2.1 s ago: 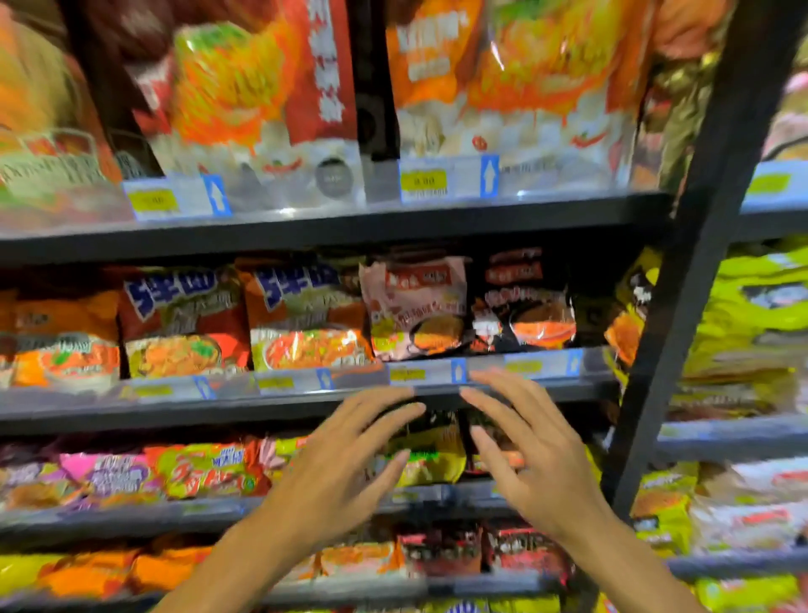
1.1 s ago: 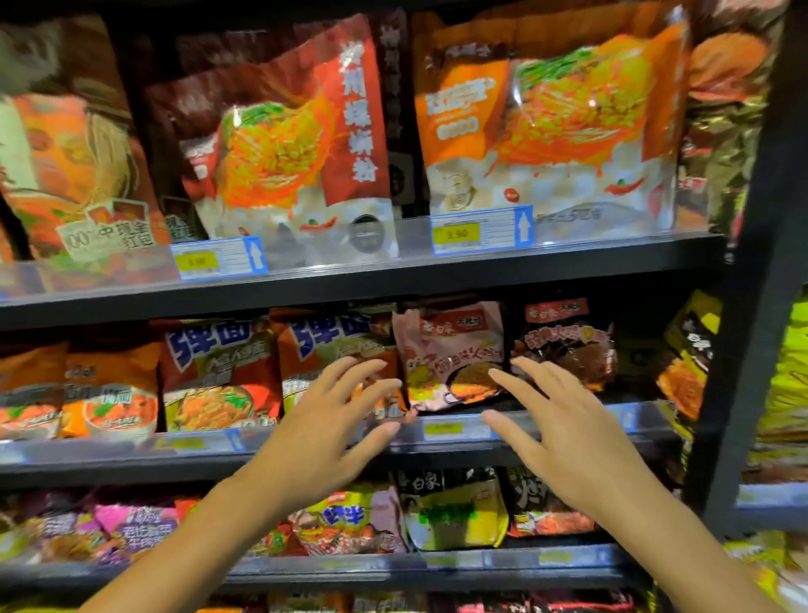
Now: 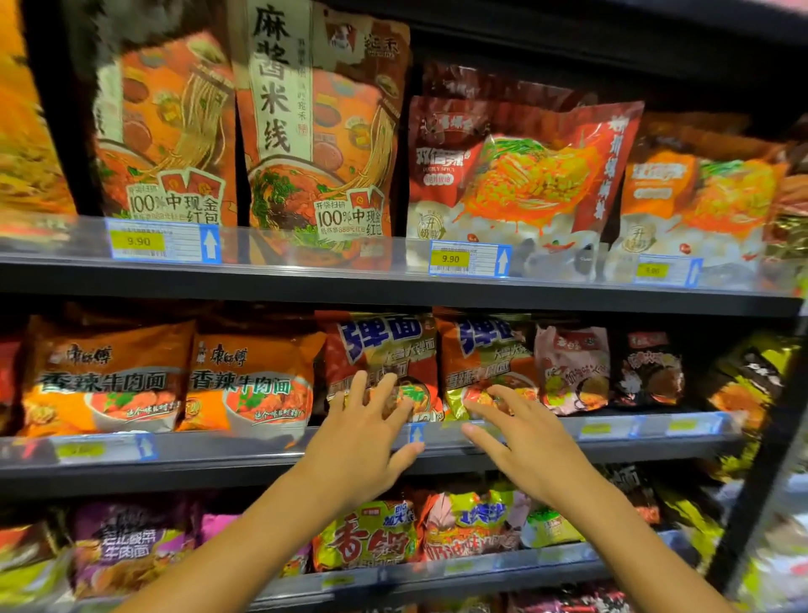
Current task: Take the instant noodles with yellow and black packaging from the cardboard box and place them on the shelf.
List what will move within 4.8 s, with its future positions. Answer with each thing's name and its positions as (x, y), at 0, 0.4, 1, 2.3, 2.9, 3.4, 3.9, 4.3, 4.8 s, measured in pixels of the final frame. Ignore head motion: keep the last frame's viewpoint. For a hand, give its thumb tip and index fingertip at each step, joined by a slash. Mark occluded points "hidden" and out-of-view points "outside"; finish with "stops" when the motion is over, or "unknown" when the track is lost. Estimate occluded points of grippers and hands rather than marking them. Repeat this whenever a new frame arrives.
left hand: (425, 445)/(413, 397) (301, 413)/(300, 372) (302, 427)/(296, 381) outside outside (197, 434)/(210, 373) (521, 511)/(507, 451) outside outside
right hand: (468, 429)/(468, 402) (377, 442)/(379, 377) (320, 433)/(341, 376) (37, 461)/(59, 412) (39, 461)/(81, 410) (243, 473)/(248, 409) (602, 543)/(600, 470) outside outside

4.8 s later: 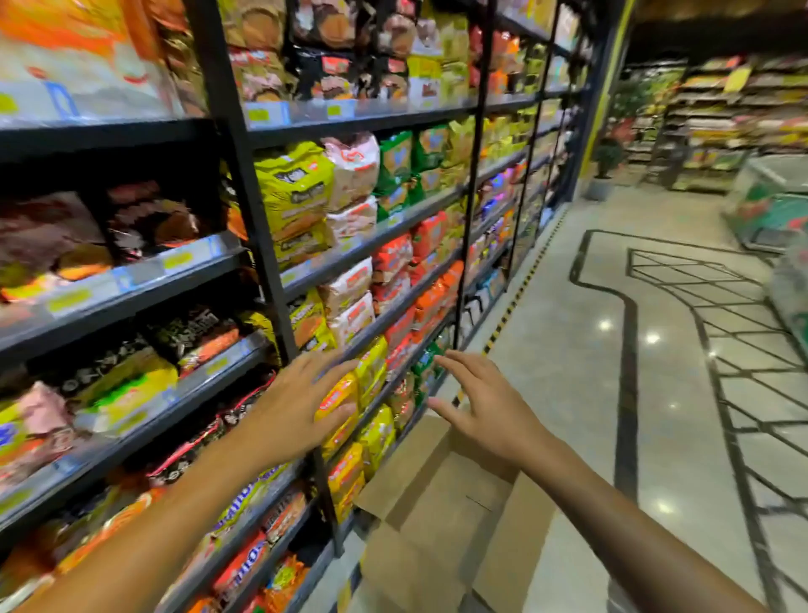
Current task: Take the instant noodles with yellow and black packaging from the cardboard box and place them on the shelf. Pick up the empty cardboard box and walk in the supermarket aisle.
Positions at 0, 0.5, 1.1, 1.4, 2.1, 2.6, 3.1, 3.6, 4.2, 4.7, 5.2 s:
open brown cardboard box: (452, 512) (452, 512) (452, 512) (452, 512) (452, 512) (458, 504) (455, 504) (460, 489) (475, 440) (506, 356) (532, 318)
left hand: (353, 404)/(353, 367) (374, 463)/(386, 426) (431, 465)/(427, 436) (426, 456)/(424, 430) (403, 483)/(405, 468) (404, 513)/(401, 480) (394, 512)/(403, 479) (404, 480)/(412, 458) (414, 431)/(420, 410) (431, 360)/(437, 335) (451, 321)/(455, 294)
right hand: (429, 397)/(436, 354) (473, 484)/(494, 441) (534, 485)/(555, 454) (522, 466)/(543, 448) (487, 517)/(516, 511) (471, 553)/(505, 544) (472, 567)/(498, 540) (486, 538)/(502, 513) (513, 481)/(526, 457) (551, 402)/(569, 371) (578, 365)/(601, 335)

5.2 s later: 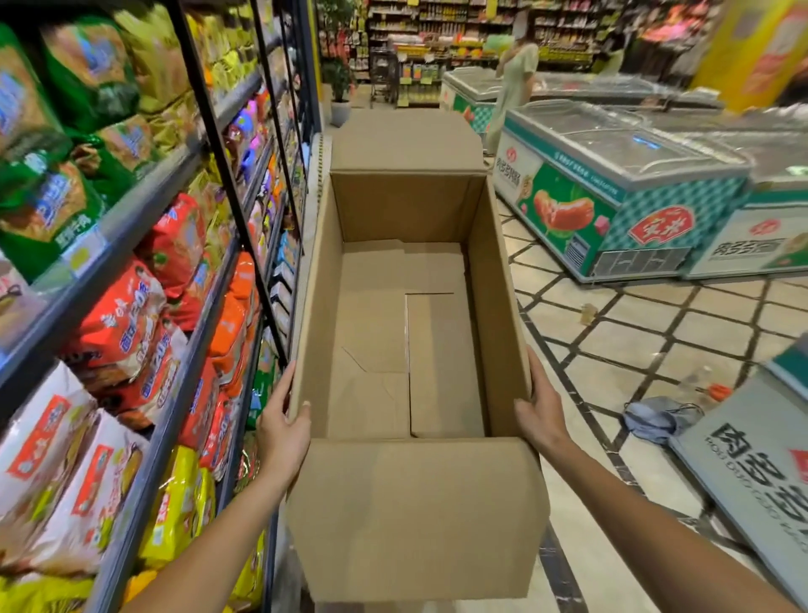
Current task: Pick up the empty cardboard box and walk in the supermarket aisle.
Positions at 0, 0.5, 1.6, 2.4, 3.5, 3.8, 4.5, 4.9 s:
open brown cardboard box: (407, 331) (478, 290) (506, 202) (547, 185) (554, 172) (547, 176) (533, 204) (527, 231)
left hand: (307, 406)/(294, 361) (392, 330)/(388, 291) (450, 204)/(448, 183) (514, 177)/(510, 162) (541, 161)/(537, 149) (538, 165)/(533, 156) (526, 190)/(519, 186) (519, 221)/(514, 216)
right hand: (520, 400)/(528, 347) (578, 351)/(593, 304) (564, 218)/(576, 191) (599, 192)/(607, 170) (601, 166)/(602, 155) (595, 167)/(594, 158) (576, 197)/(571, 190) (562, 226)/(560, 218)

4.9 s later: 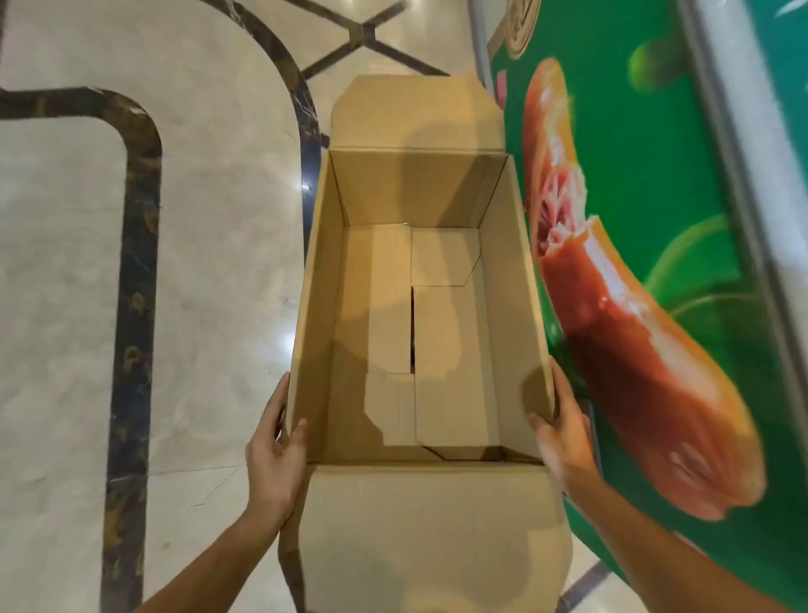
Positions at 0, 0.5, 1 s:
left hand: (304, 422)/(289, 377) (341, 428)/(325, 388) (348, 444)/(328, 391)
right hand: (537, 424)/(551, 362) (517, 415)/(532, 370) (517, 425)/(529, 377)

